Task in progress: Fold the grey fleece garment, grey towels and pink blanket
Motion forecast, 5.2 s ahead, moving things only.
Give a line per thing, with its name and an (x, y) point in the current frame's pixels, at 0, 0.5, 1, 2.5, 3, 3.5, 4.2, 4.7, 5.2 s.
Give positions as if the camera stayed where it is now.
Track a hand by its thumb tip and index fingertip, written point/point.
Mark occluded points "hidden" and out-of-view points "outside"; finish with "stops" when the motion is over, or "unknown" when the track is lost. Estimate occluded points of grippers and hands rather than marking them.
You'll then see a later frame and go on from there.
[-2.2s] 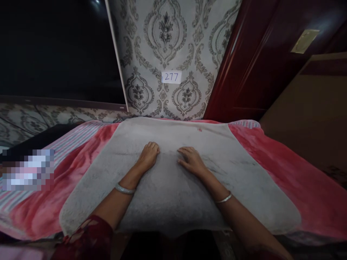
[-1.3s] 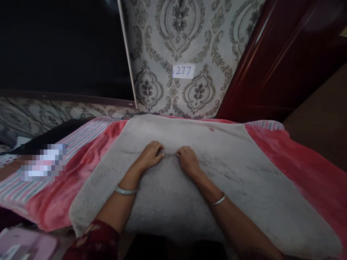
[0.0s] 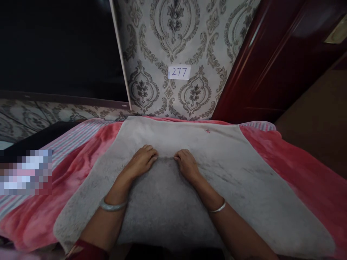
grey fleece towel: (176, 170) (172, 171) (173, 171) (172, 172) (177, 165) (169, 162) (172, 163) (174, 165) (187, 177)
left hand: (157, 158)/(158, 158) (166, 155)/(166, 158) (164, 153)/(163, 157) (161, 154)/(158, 160) (195, 162)/(194, 164) (197, 163)/(194, 166) (197, 163)/(194, 166) (196, 164)/(194, 167) (187, 171)/(185, 169)
right hand: (175, 156)/(174, 160) (174, 157)/(174, 157) (203, 165)/(203, 158) (204, 159)/(201, 161) (206, 158)/(203, 159) (265, 162)/(266, 156) (275, 160)/(268, 159) (241, 166)/(240, 155) (231, 172)/(228, 171)

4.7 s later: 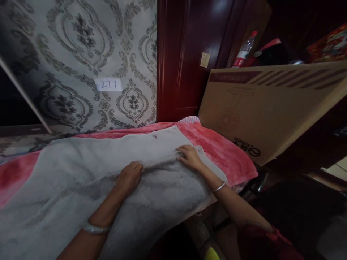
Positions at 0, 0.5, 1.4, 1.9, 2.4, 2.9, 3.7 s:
grey fleece towel: (122, 181) (139, 187) (128, 192) (130, 190) (133, 188) (120, 187) (122, 187)
left hand: (142, 170)/(142, 174) (135, 181)/(134, 180) outside/(8, 215) (40, 205)/(43, 196) (65, 194)/(66, 197) (59, 193)/(60, 197) (34, 214)/(38, 212)
right hand: (178, 157)/(176, 149) (173, 164)/(173, 164) (173, 166)/(174, 165) (173, 165)/(173, 165) (174, 161)/(174, 162) (174, 159)/(172, 158) (194, 156)/(190, 155)

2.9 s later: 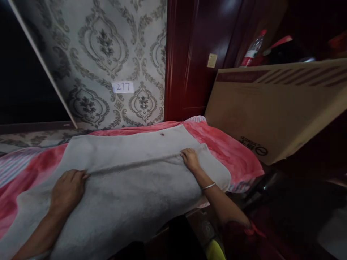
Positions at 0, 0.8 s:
left hand: (87, 175)/(86, 179) (69, 189)/(71, 189)
right hand: (181, 154)/(179, 154) (200, 152)/(196, 151)

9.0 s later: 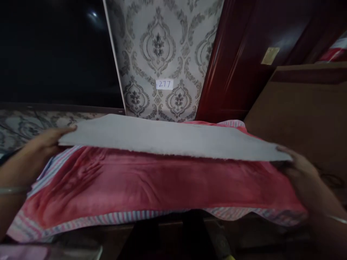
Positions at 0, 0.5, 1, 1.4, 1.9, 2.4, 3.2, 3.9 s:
grey fleece towel: (171, 139) (175, 163) (171, 163) (171, 164) (171, 163) (170, 164) (172, 166) (174, 166)
right hand: (273, 146)/(274, 151) (254, 177)/(261, 184) (252, 172)/(252, 176) (253, 172)/(254, 176) (254, 171)/(255, 171) (199, 142)/(197, 139) (190, 139)/(191, 141) (190, 139)/(189, 138)

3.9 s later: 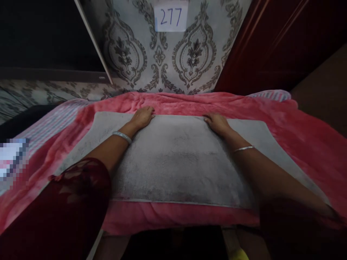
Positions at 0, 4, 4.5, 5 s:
left hand: (154, 116)/(154, 113) (152, 158)/(154, 137) (245, 189)/(254, 172) (242, 191)/(256, 173)

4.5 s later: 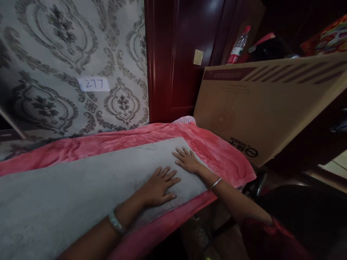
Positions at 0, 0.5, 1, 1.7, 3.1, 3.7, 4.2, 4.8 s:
left hand: (176, 198)/(181, 180) (174, 201)/(181, 180) (168, 183)/(170, 176) (165, 177)/(165, 173) (28, 194)/(32, 182) outside/(5, 221) outside/(21, 227) outside/(24, 228)
right hand: (175, 162)/(172, 153) (169, 144)/(169, 139) (162, 151)/(161, 145) (160, 158)/(159, 150) (163, 160)/(162, 152) (161, 159)/(162, 153) (178, 182)/(175, 171) (176, 182)/(174, 171)

